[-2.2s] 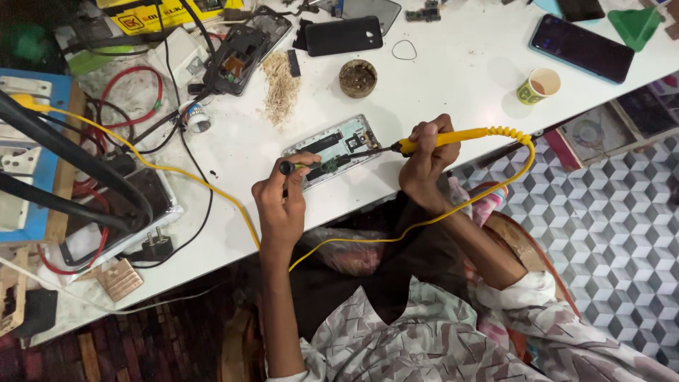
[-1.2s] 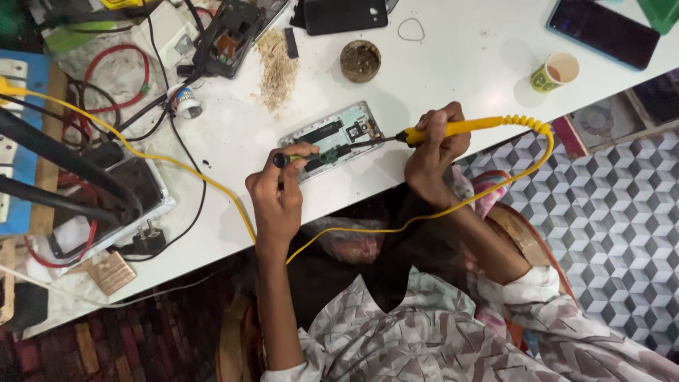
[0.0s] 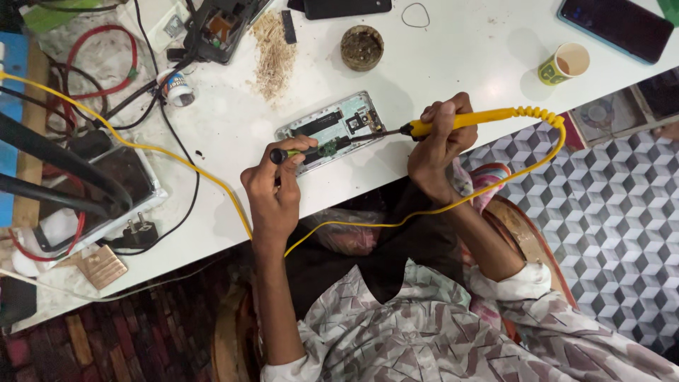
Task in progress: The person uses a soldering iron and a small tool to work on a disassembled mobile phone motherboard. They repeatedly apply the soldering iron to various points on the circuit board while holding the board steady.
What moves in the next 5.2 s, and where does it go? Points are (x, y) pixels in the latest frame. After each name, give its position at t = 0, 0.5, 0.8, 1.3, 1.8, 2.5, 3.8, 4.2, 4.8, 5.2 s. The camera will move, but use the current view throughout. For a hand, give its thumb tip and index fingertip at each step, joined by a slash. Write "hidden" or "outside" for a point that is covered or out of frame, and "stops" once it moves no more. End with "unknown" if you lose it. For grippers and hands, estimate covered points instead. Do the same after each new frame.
yellow soldering iron: (446, 123) (427, 139) (403, 142) (405, 123) (473, 68) (447, 72) (447, 77) (465, 125) (450, 131) (451, 131)
small black and green screwdriver: (284, 155) (287, 159) (287, 156) (278, 154) (276, 154) (273, 157) stops
left hand: (294, 148)/(303, 140) (294, 154)/(305, 146) (291, 151)/(303, 144) (288, 151)/(300, 144) (285, 151)/(296, 147) stops
right hand: (449, 106)/(436, 118) (410, 116)/(410, 134) (367, 128)/(382, 143) (369, 121)/(380, 138) (466, 55)/(457, 56) (429, 68)/(430, 60) (431, 77)/(434, 63) (481, 107)/(456, 117) (456, 115)/(435, 129) (454, 115)/(433, 130)

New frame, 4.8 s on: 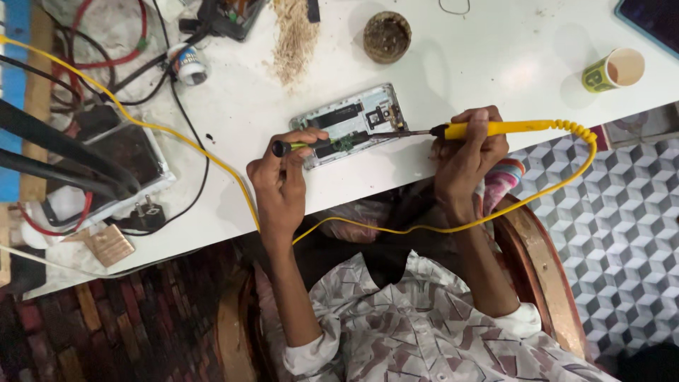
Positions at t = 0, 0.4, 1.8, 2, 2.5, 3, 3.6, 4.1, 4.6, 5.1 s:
yellow soldering iron: (477, 129) (478, 129) (443, 159) (441, 165) (449, 165) (466, 174) (462, 172) (464, 174) (448, 180) (497, 140)
small black and green screwdriver: (287, 147) (288, 148) (295, 141) (291, 143) (296, 144) (294, 153) (301, 152) (311, 150) (308, 155) (276, 142)
right hand: (487, 113)/(460, 125) (484, 113)/(459, 126) (416, 152)/(415, 131) (412, 163)/(409, 137) (410, 139)/(424, 153) (463, 151)/(450, 154) (462, 157)/(449, 158) (457, 158)/(451, 156) (434, 164)/(432, 163) (491, 134)/(479, 122)

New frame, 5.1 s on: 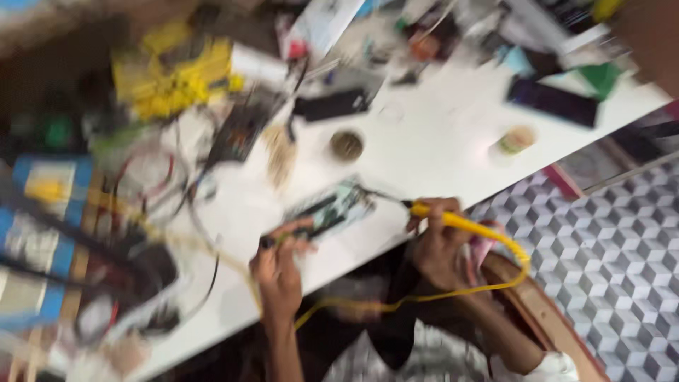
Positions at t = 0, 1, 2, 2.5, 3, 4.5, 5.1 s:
yellow soldering iron: (441, 215) (416, 214) (418, 217) (418, 217) (413, 218) (419, 207) (427, 208)
small black and green screwdriver: (273, 241) (286, 224) (277, 230) (273, 232) (272, 221) (309, 233) (309, 218)
left hand: (288, 234)/(301, 228) (290, 224)/(297, 214) (284, 220)/(289, 216) (278, 221)/(284, 217) (287, 216)/(294, 213) (315, 226)/(319, 222) (316, 217)/(323, 216)
right hand: (433, 211)/(425, 205) (403, 203)/(396, 199) (405, 206)/(400, 200) (400, 208)/(402, 204) (396, 207)/(394, 202) (405, 208)/(402, 206) (421, 206)/(418, 195)

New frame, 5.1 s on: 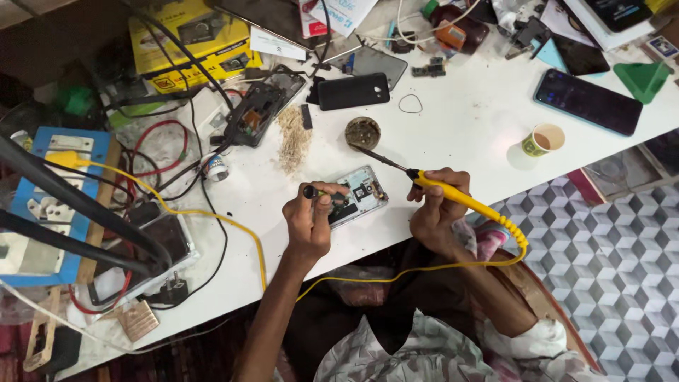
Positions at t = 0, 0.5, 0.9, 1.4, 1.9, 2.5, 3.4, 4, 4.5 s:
yellow soldering iron: (441, 188) (447, 191) (438, 196) (430, 195) (426, 192) (422, 194) (362, 161) (369, 169) (364, 159)
right hand: (434, 186)/(432, 173) (438, 184)/(433, 179) (434, 184)/(427, 188) (422, 184)/(417, 189) (418, 182)/(412, 188) (414, 180)/(408, 188) (341, 160)/(353, 173) (347, 167)/(356, 178) (343, 158)/(360, 179)

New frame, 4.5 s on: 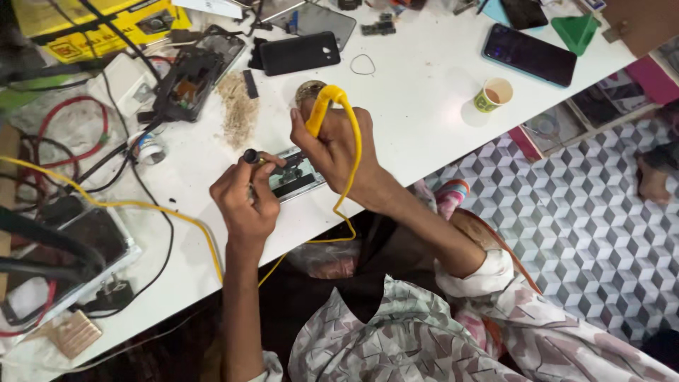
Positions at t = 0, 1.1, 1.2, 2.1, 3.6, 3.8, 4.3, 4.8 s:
yellow soldering iron: (316, 115) (306, 123) (312, 119) (312, 122) (368, 146) (370, 154) (373, 159) (376, 176)
small black and green screwdriver: (256, 158) (243, 152) (246, 153) (247, 146) (250, 146) (249, 142) (254, 151) (253, 146)
left hand: (261, 162)/(270, 158) (255, 157)/(262, 155) (255, 157)/(261, 155) (262, 150)/(271, 150) stops
right hand: (292, 115)/(313, 139) (286, 125)/(305, 138) (288, 121)/(300, 129) (294, 124)/(310, 137) (341, 136)/(344, 152) (342, 141)/(348, 154) (342, 142)/(351, 158) (350, 162)/(351, 165)

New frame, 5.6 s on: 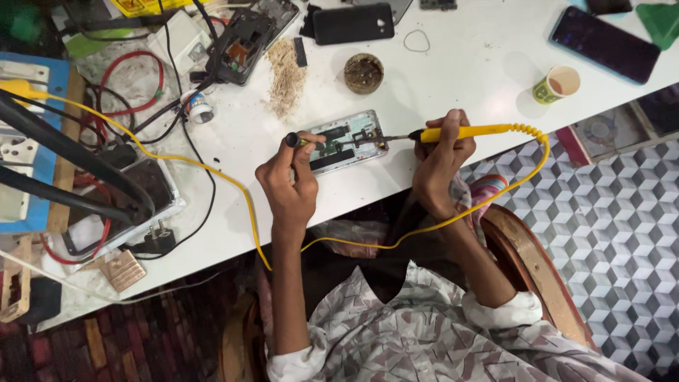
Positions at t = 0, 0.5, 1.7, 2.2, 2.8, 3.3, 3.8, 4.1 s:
yellow soldering iron: (446, 134) (444, 135) (441, 138) (445, 137) (436, 147) (441, 145) (435, 143) (417, 134)
small black and green screwdriver: (299, 141) (296, 142) (291, 144) (299, 145) (306, 142) (303, 145) (305, 163) (306, 144)
right hand: (458, 112)/(434, 130) (456, 115)/(431, 129) (438, 119)/(420, 132) (444, 123)/(426, 135) (438, 133)/(420, 143) (440, 130)/(422, 139) (432, 113)/(425, 120) (391, 113)/(400, 127)

